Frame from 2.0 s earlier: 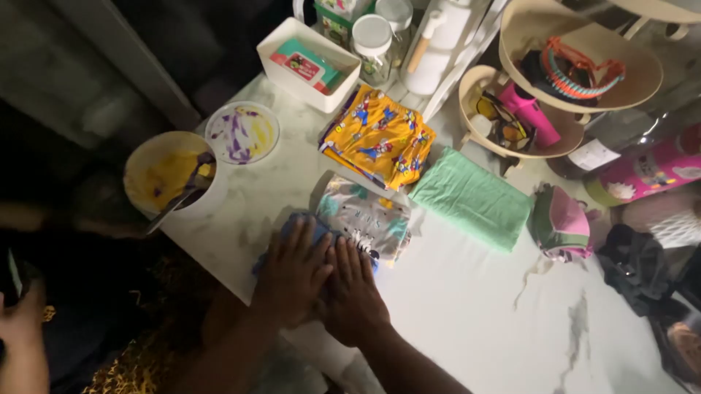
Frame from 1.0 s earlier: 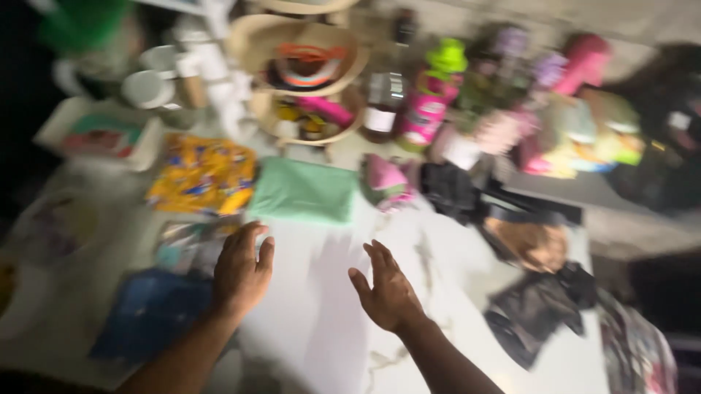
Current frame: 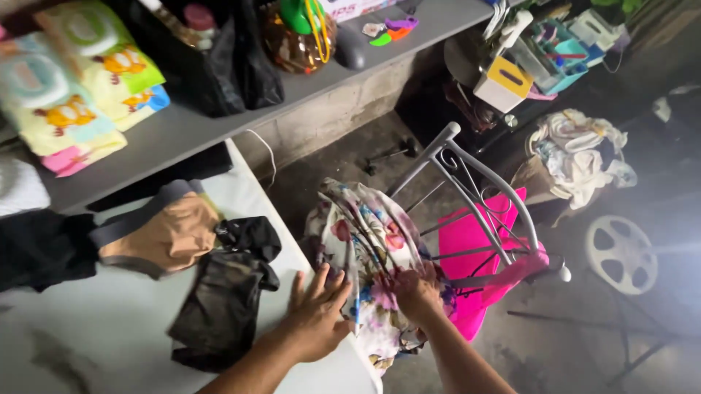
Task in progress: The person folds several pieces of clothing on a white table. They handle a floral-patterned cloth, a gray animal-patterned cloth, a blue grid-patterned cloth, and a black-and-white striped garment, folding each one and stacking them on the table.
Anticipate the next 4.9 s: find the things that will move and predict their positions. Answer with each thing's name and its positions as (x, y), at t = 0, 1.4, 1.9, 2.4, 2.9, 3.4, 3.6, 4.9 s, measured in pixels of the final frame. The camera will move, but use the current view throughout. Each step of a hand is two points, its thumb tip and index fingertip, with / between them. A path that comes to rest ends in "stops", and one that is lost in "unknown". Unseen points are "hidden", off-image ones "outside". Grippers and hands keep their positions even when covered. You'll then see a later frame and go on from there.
white floral-patterned cloth: (370, 246) outside hidden hidden hidden hidden hidden outside
left hand: (353, 322)/(351, 282) (86, 326)/(227, 278) unknown
right hand: (395, 280)/(392, 278) (349, 289)/(312, 348) outside unknown

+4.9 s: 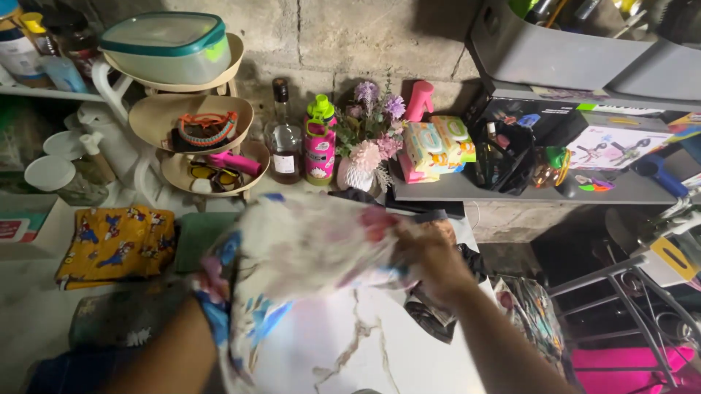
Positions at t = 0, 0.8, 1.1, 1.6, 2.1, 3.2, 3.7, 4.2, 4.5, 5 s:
white floral-patterned cloth: (307, 257) (322, 228) (314, 240) (320, 348) (320, 348) (319, 334) (320, 330) (318, 327) (316, 332) (338, 324)
left hand: (226, 211)/(264, 220) (182, 170)/(196, 176) (178, 237)/(182, 247) outside (237, 324)/(218, 350) (234, 297)/(228, 301) (213, 305)/(220, 305) (232, 276)/(214, 275) (221, 289)/(201, 272) (268, 327)/(263, 297)
right hand: (399, 264)/(366, 227) (459, 187)/(461, 188) (491, 239)/(473, 233) outside (408, 329)/(400, 317) (382, 265)/(392, 267) (382, 247)/(383, 247) (374, 258)/(387, 258) (374, 278)/(396, 278) (406, 281)/(415, 278)

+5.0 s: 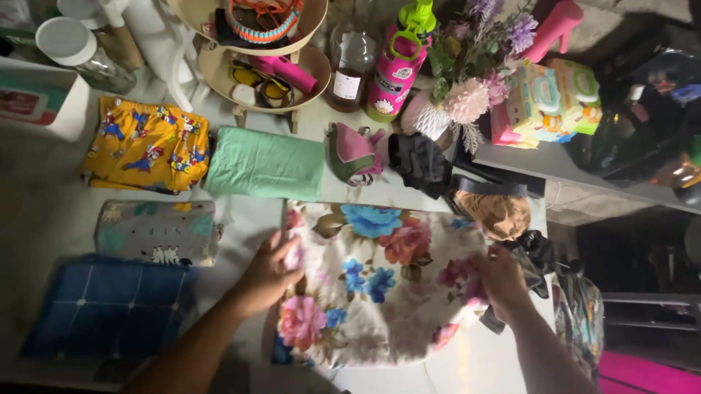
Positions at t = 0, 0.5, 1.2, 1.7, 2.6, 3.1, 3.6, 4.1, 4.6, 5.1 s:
white floral-patterned cloth: (378, 285) (338, 285) (337, 277) (338, 278) (331, 278) (332, 282) (333, 273) (334, 260) (332, 253) (329, 255)
left hand: (303, 272)/(301, 238) (303, 261)/(302, 252) (296, 257)/(312, 218) (300, 253)/(308, 220) (323, 272)/(320, 236) (290, 390)/(299, 290) (291, 329)/(290, 324) (295, 297)/(291, 304) (298, 232)/(290, 240) (290, 248)/(286, 241)
right hand: (465, 258)/(473, 255) (325, 301)/(326, 268) (325, 355)/(320, 338) (304, 354)/(284, 340) (291, 335)/(288, 308) (355, 380)/(366, 285) (376, 364)/(366, 323) (368, 323)/(357, 290) (374, 245)/(377, 260) (375, 252)/(375, 257)

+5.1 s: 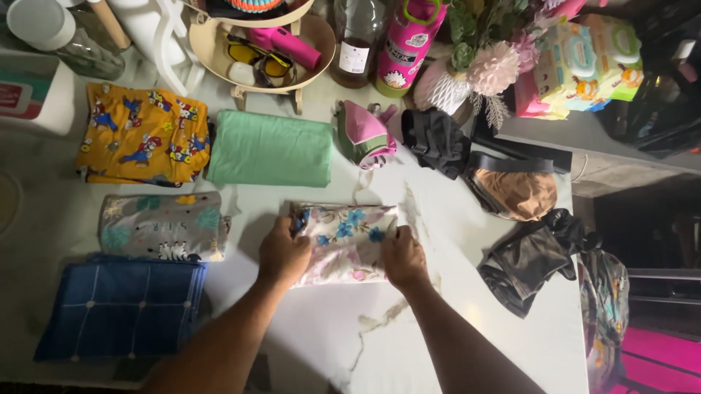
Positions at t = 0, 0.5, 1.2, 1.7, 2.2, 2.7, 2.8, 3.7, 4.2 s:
white floral-patterned cloth: (344, 243) (344, 239) (342, 235) (349, 240) (345, 240) (299, 254) (257, 262) (86, 358) (92, 336)
left hand: (303, 238)/(299, 230) (294, 217)/(307, 214) (353, 241)/(333, 209) (327, 225)/(299, 194) (307, 230)/(274, 211) (259, 230)/(248, 215) (217, 231)/(203, 210) (117, 292)/(91, 259) (295, 200)/(283, 171)
right hand: (392, 239)/(392, 243) (392, 243)/(395, 255) (345, 250)/(366, 212) (361, 243)/(386, 210) (377, 238)/(410, 211) (348, 257)/(348, 254) (328, 260)/(329, 254) (212, 286)/(243, 263) (381, 233)/(409, 198)

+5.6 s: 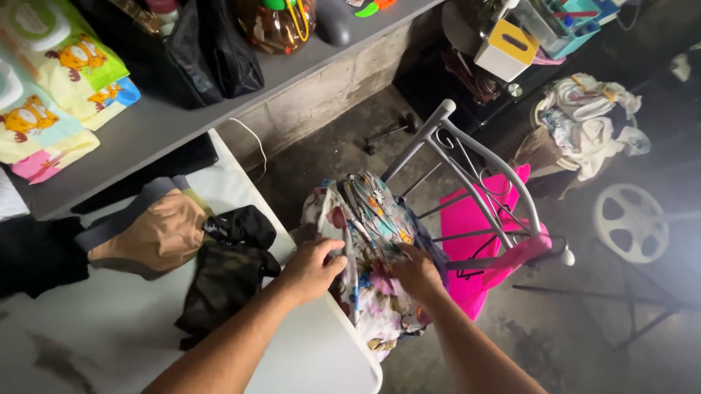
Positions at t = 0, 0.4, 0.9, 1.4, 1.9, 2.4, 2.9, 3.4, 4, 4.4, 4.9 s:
white floral-patterned cloth: (367, 290) (367, 290) (367, 290) (369, 275) (346, 295) outside outside outside outside outside outside
left hand: (344, 259)/(342, 244) (348, 270)/(354, 252) (348, 272)/(354, 251) (349, 270)/(348, 237) (318, 262)/(327, 259) (158, 318)/(211, 297) outside unknown
right hand: (399, 268)/(399, 263) (421, 234)/(421, 242) (396, 259)/(403, 245) (400, 244)/(392, 240) (360, 240)/(344, 231) (177, 346)/(149, 275) outside outside (69, 358)/(45, 356) outside/(138, 389) outside/(76, 387)

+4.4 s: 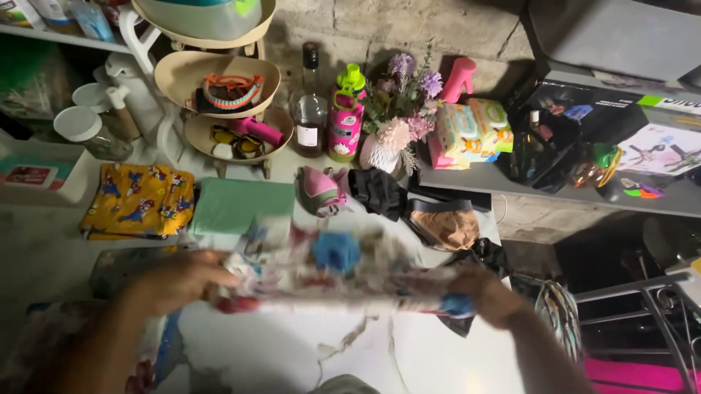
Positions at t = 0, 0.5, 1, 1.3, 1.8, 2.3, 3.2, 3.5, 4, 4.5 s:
white floral-patterned cloth: (340, 271) (324, 275) (319, 270) (322, 270) (329, 257) (332, 300) (326, 342) (330, 329) (321, 328) (325, 332)
left hand: (240, 285)/(258, 286) (264, 262)/(225, 225) (260, 315)/(253, 318) outside/(297, 336) (235, 317)/(230, 333) outside/(269, 359) (300, 358)/(282, 336) (316, 330)/(304, 290) (288, 332)/(286, 311) (242, 341)/(259, 322)
right hand: (453, 296)/(452, 290) (412, 285)/(405, 267) (411, 298)/(412, 301) (409, 267)/(415, 285) (453, 281)/(440, 287) (434, 332)/(432, 336) (420, 340)/(408, 317) (390, 324)/(394, 335) (381, 341)/(374, 314) (416, 319)/(415, 318)

